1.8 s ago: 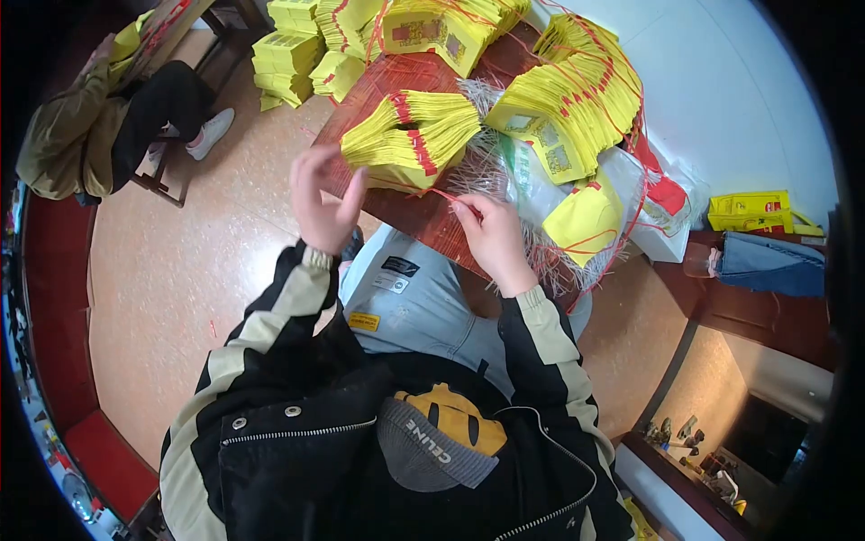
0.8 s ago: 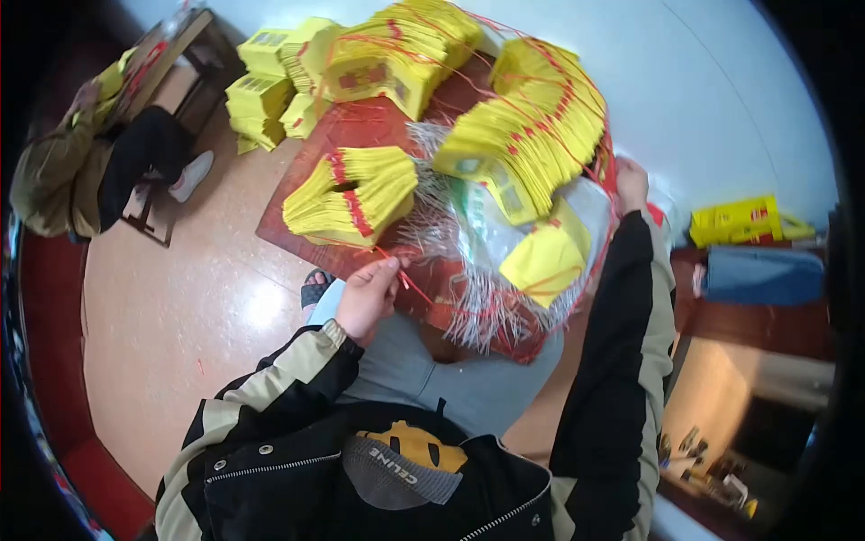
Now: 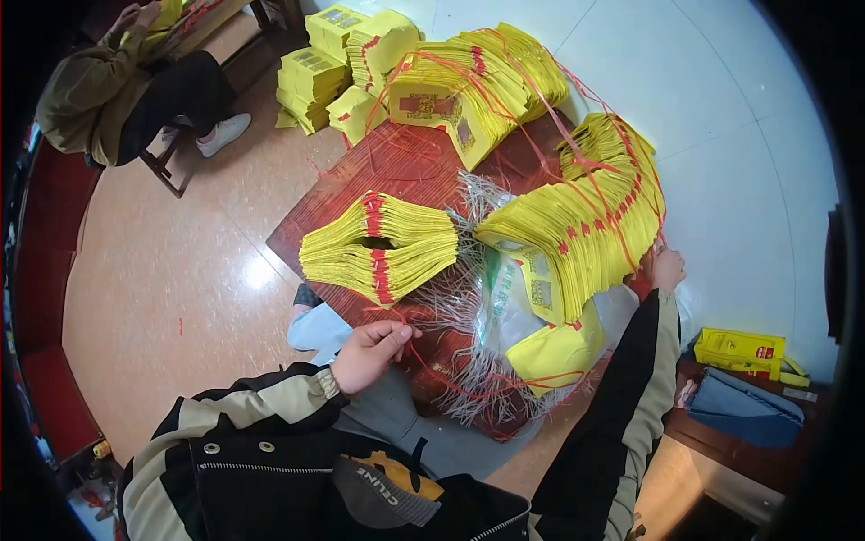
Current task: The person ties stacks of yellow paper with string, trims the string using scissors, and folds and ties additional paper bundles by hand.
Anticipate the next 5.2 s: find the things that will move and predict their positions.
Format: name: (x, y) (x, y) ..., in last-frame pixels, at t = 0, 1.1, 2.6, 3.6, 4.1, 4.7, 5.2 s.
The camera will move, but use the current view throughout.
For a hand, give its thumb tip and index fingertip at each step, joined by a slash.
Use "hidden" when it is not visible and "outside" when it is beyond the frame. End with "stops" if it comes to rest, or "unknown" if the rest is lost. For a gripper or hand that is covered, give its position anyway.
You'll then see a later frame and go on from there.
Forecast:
scissors with orange and yellow handles: hidden (335, 344) (386, 340) (346, 357) (436, 346) (447, 345) (447, 345)
long red plastic string: (409, 339) hidden (412, 324) (479, 371) (499, 414) (491, 338) (482, 275)
left hand: (408, 330)/(420, 338) (356, 395)/(364, 384) (370, 378)/(380, 374) (327, 392)/(344, 384) (409, 361)/(409, 342) (383, 364)/(395, 359) (347, 308)/(321, 201)
right hand: (655, 254)/(662, 252) (334, 406)/(333, 398) (426, 334)/(426, 338) (448, 371)/(479, 345) (494, 409)/(479, 414) (459, 361)/(452, 348) (480, 296)/(503, 256)

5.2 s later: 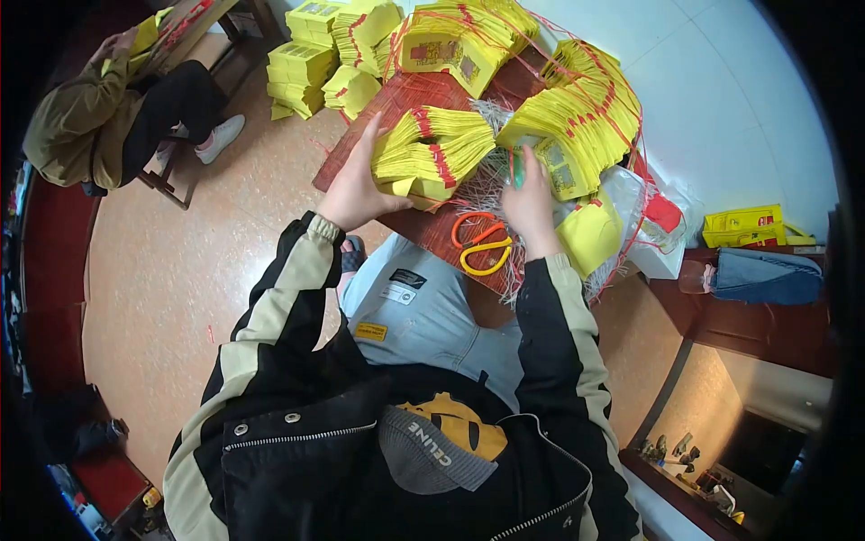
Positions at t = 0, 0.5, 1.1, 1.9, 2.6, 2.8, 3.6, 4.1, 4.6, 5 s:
tied yellow paper bundle: (431, 153) (426, 154) (415, 158) (662, 273) (637, 329) (617, 310) (574, 300) (590, 302) (590, 302) hidden
long red plastic string: (512, 165) hidden hidden hidden hidden hidden hidden hidden (520, 200) (520, 200)
left hand: (409, 206)/(376, 115) (390, 177)/(382, 133) (383, 179)/(380, 144) (645, 279)/(674, 242) (636, 317)/(654, 303) (624, 325)/(644, 312) (580, 357)/(589, 354) (585, 364)/(597, 364) (493, 248)/(491, 231) (477, 248)/(475, 229)
right hand: (515, 184)/(525, 146) (474, 168)/(468, 121) (461, 184)/(458, 145) (674, 329)/(699, 305) (632, 356)/(645, 348) (614, 335)/(624, 331) (563, 318)/(570, 320) (593, 324)/(606, 325) (581, 252)/(592, 242) (504, 254)/(516, 251)

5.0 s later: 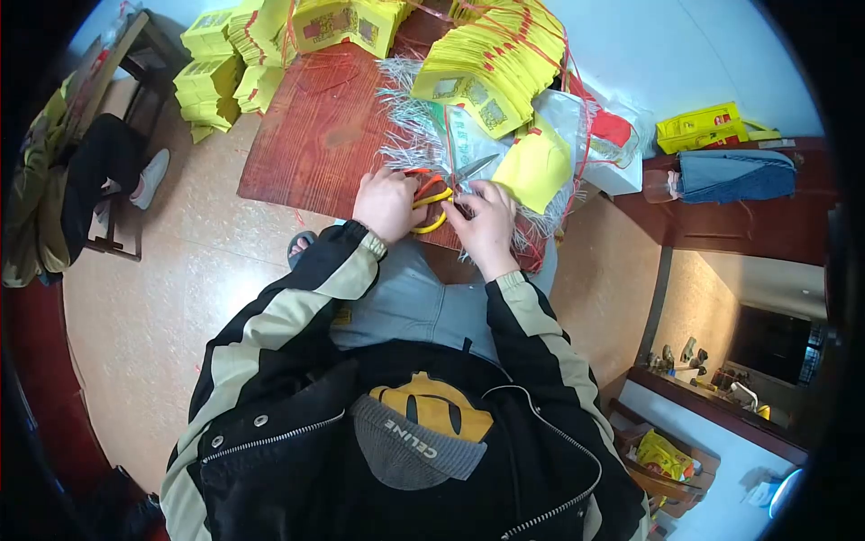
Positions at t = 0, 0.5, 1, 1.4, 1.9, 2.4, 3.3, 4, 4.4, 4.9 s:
scissors with orange and yellow handles: (446, 187) (420, 174) (307, 120) stops
long red plastic string: (450, 151) (477, 167) (499, 196) (443, 240) (419, 180) (419, 147) (435, 155) (443, 153) (517, 31) (501, 22)
left hand: (419, 209)/(412, 191) (387, 192)/(381, 176) (289, 152)/(277, 140) (338, 145)/(328, 115) (391, 155)/(391, 164) (313, 102)/(318, 147) (230, 52)/(230, 43) outside (483, 41)/(513, 22) (454, 25)/(453, 23)
right hand: (449, 208)/(461, 201) (474, 187)/(472, 197) (510, 207)/(499, 210) (467, 258)/(458, 257) (474, 193)/(471, 193) (512, 192)/(508, 192) (567, 207)/(573, 197) (519, 224)/(522, 216) (488, 210)/(491, 199) (500, 166)/(510, 137)

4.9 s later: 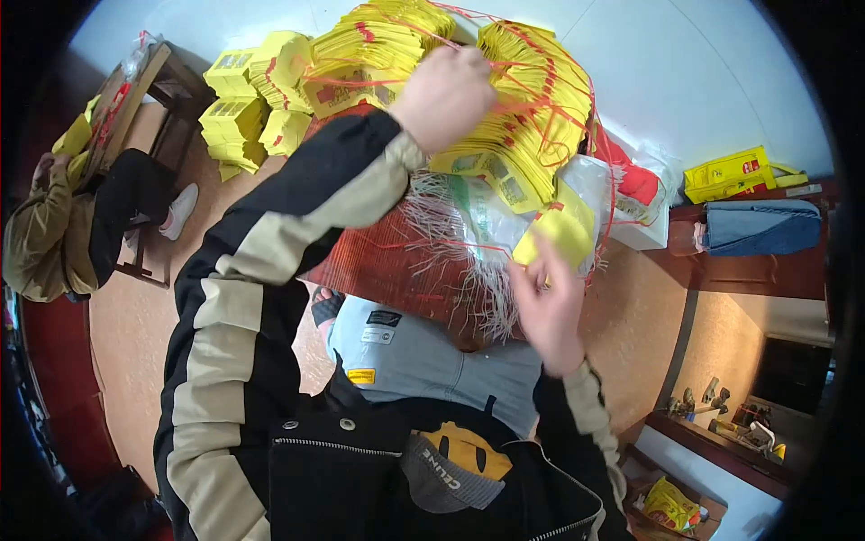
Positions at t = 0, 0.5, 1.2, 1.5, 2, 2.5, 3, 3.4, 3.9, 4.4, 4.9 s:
long red plastic string: (520, 97) (437, 62) (584, 96) (595, 112) (606, 146) (624, 213) stops
loose stack of folded yellow paper: (359, 70) (359, 70) (369, 66) (373, 64) (343, 122) (359, 274) (474, 316) (470, 273) (477, 276) (484, 268) (475, 262)
left hand: (470, 102)/(470, 98) (319, 70)/(320, 74) (352, 76)/(346, 10) (346, 74)/(336, 51) (301, 128)/(283, 97) (309, 277)/(296, 243) (428, 315)/(427, 274) (442, 279)/(436, 248) (444, 293)/(460, 245) (456, 290)/(488, 258) (459, 299)/(478, 280)
right hand: (514, 267)/(525, 236) (591, 106)/(590, 124) (583, 95)/(606, 109) (584, 130)/(638, 135) (556, 179)/(606, 149) (421, 320)/(452, 237) (470, 368)/(530, 288) (476, 306)/(515, 253) (502, 272)/(511, 236) (505, 254)/(506, 211) (511, 249)/(503, 211)

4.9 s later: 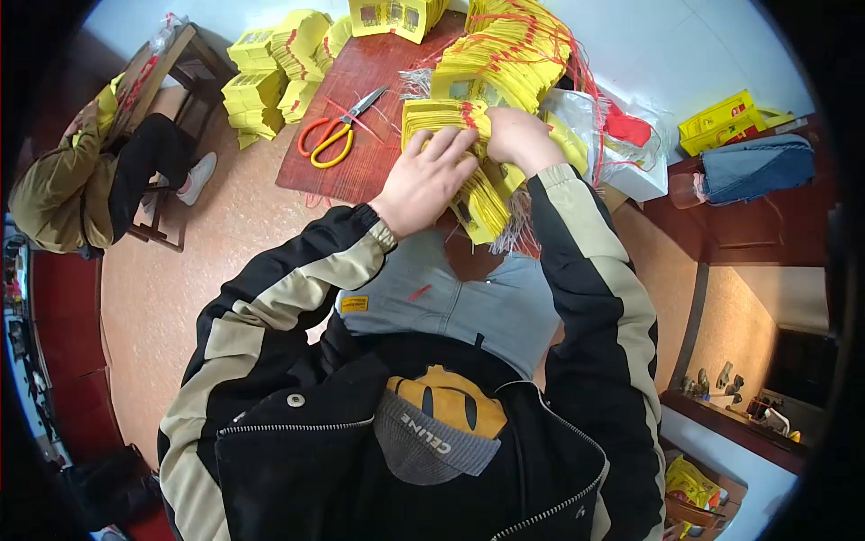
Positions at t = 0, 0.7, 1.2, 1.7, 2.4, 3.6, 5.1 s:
loose stack of folded yellow paper: (468, 160) (456, 160) (460, 156) (429, 116) (481, 134) (459, 153) (451, 164)
left hand: (451, 182)/(467, 160) (451, 191)/(468, 172) (412, 176)/(429, 142) (366, 102)/(372, 59) (440, 139)/(418, 130) (474, 133)/(449, 130) (450, 151)/(441, 145)
right hand: (500, 150)/(492, 123) (460, 131)/(452, 103) (487, 126)/(473, 77) (486, 130)/(476, 114) (495, 88)/(476, 89) (477, 137)/(498, 126) (472, 154)/(486, 136)

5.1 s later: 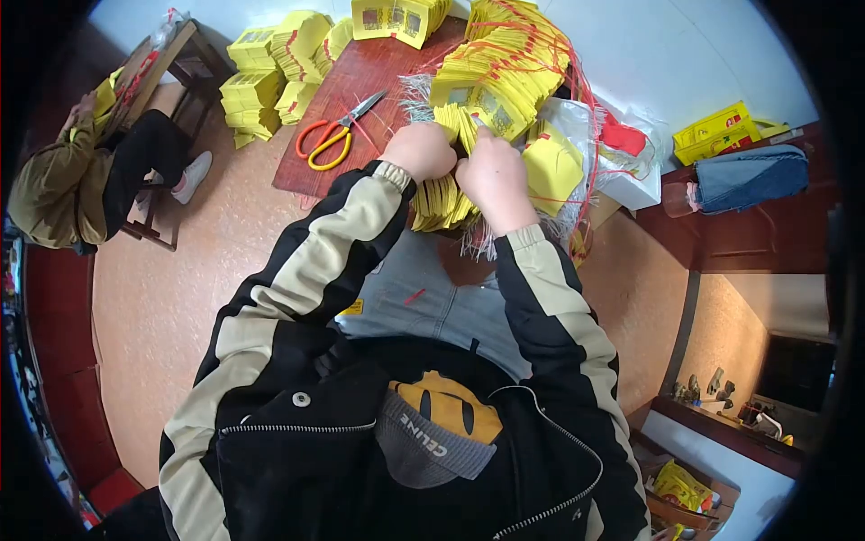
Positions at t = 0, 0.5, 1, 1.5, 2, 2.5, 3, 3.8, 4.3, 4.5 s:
loose stack of folded yellow paper: (449, 170) (454, 169) (451, 167) (448, 159) (452, 164) (444, 164) (436, 148) (449, 164) stops
left hand: (448, 157)/(440, 151) (456, 155)/(419, 138) (446, 147)/(427, 142) (448, 138)/(425, 134) (441, 151)/(408, 122) (451, 240)/(393, 159) (432, 195)/(413, 170) (407, 175)/(419, 137) (411, 194)/(424, 141) (412, 192)/(423, 146)
right hand: (470, 161)/(485, 143) (468, 145)/(495, 137) (460, 147)/(488, 132) (483, 137)/(497, 126) (509, 153)/(497, 144) (482, 184)/(488, 162) (478, 184)/(483, 158) (482, 203)/(488, 143) (482, 203)/(493, 138) (478, 205)/(467, 147)

